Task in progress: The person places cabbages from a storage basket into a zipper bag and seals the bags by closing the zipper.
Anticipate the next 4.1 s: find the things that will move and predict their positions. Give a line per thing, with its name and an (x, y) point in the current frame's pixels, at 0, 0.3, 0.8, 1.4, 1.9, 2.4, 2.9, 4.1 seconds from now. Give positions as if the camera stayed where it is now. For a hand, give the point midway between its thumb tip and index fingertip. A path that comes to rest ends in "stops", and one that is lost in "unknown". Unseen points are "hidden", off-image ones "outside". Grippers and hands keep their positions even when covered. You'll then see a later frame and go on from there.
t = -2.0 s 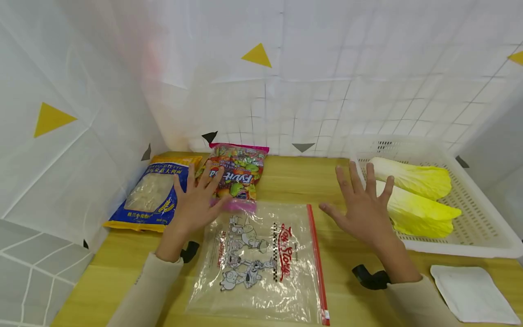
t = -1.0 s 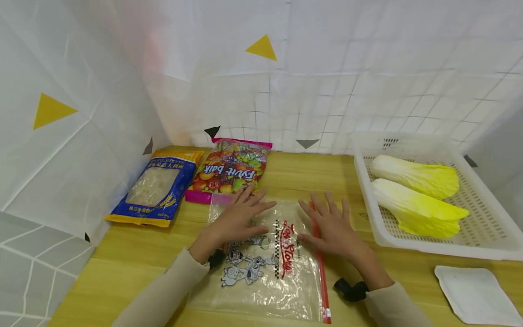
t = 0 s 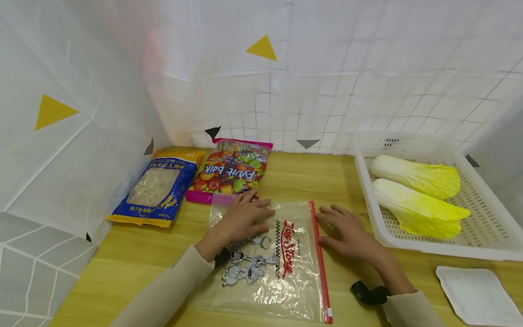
clear Toy Story zipper bag: (263, 258) (263, 258) (263, 256) (266, 254) (268, 248) (271, 236) (265, 228) (262, 214)
left hand: (278, 221) (278, 220) (279, 221) (281, 219) (282, 213) (281, 197) (278, 192) (267, 179)
right hand: (322, 228) (322, 231) (320, 233) (319, 231) (315, 225) (317, 217) (310, 228) (318, 213)

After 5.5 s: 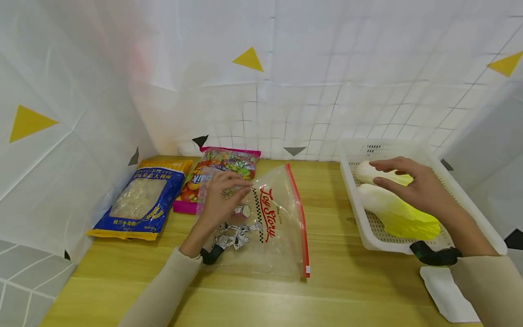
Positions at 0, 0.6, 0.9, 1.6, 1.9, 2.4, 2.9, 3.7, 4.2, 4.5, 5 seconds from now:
yellow-white napa cabbage: (400, 213) (400, 213) (400, 213) (400, 213) (400, 212) (400, 203) (402, 194) (391, 178) (350, 194) (339, 200) (320, 201)
left hand: (257, 187) (257, 188) (257, 188) (257, 188) (257, 188) (257, 188) (255, 186) (250, 181) (247, 178) (247, 178) (250, 180)
right hand: (379, 174) (402, 181) (404, 191) (404, 201) (407, 203) (410, 191) (416, 181) (410, 165) (365, 179) (352, 184) (333, 185)

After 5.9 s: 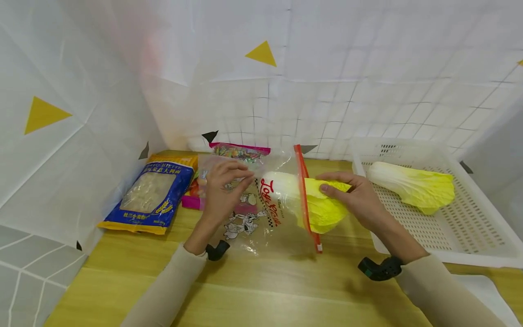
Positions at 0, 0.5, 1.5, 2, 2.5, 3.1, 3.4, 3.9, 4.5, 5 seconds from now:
clear Toy Story zipper bag: (257, 203) (255, 213) (250, 212) (245, 214) (243, 212) (242, 209) stops
yellow-white napa cabbage: (305, 199) (291, 212) (269, 224) (256, 226) (246, 230) stops
right hand: (324, 183) (310, 200) (305, 215) (293, 223) (281, 233) (283, 236) (295, 214) (283, 229) (296, 217) (319, 197)

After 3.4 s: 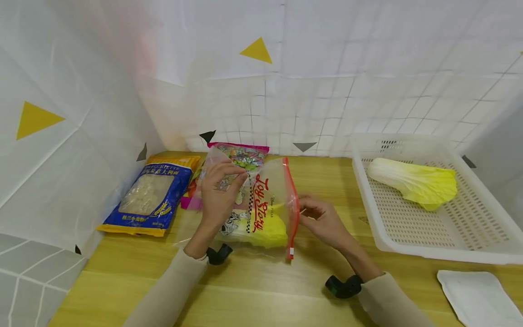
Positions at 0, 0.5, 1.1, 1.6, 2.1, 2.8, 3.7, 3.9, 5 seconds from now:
right hand: (293, 214) (282, 229) (295, 216) (318, 196) (349, 171) (404, 156) (422, 176) (426, 178) (432, 156)

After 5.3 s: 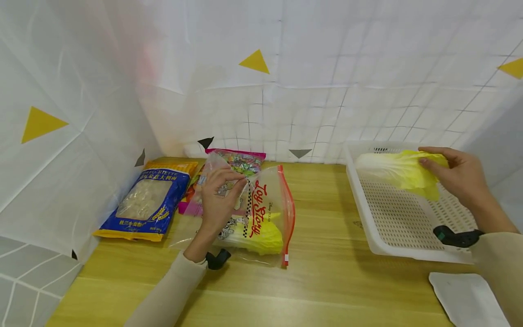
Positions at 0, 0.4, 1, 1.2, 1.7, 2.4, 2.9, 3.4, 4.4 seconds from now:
yellow-white napa cabbage: (403, 172) (405, 163) (359, 170) (347, 176) (326, 191) (296, 198) (286, 195) (283, 201) (262, 204)
right hand: (426, 154) (434, 146) (385, 154) (373, 159) (347, 172) (319, 180) (312, 180) (308, 185) (292, 191)

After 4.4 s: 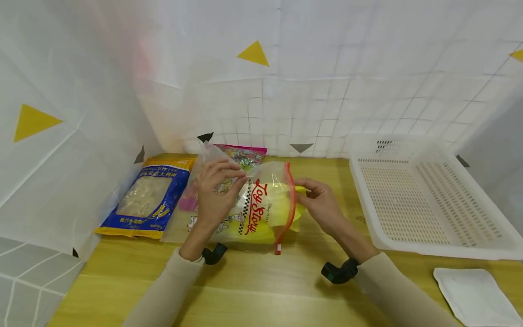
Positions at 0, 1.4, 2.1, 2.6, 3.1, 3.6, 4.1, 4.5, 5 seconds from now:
clear Toy Story zipper bag: (235, 202) (235, 203) (233, 200) (232, 199) (231, 198) (230, 198) (234, 193) (250, 192) (266, 196)
yellow-white napa cabbage: (238, 229) (238, 229) (238, 229) (238, 229) (238, 229) (238, 229) (244, 221) (267, 219) (294, 203)
yellow-white napa cabbage: (262, 201) (255, 196) (250, 188) (248, 187) (248, 187) (248, 187) (245, 182) (247, 175) (258, 173)
left hand: (252, 176) (248, 174) (243, 170) (242, 169) (241, 168) (238, 167) (235, 166) (232, 165) (236, 171)
right hand: (293, 187) (289, 185) (292, 187) (298, 212) (292, 231) (283, 243) (287, 233) (308, 200) (326, 171)

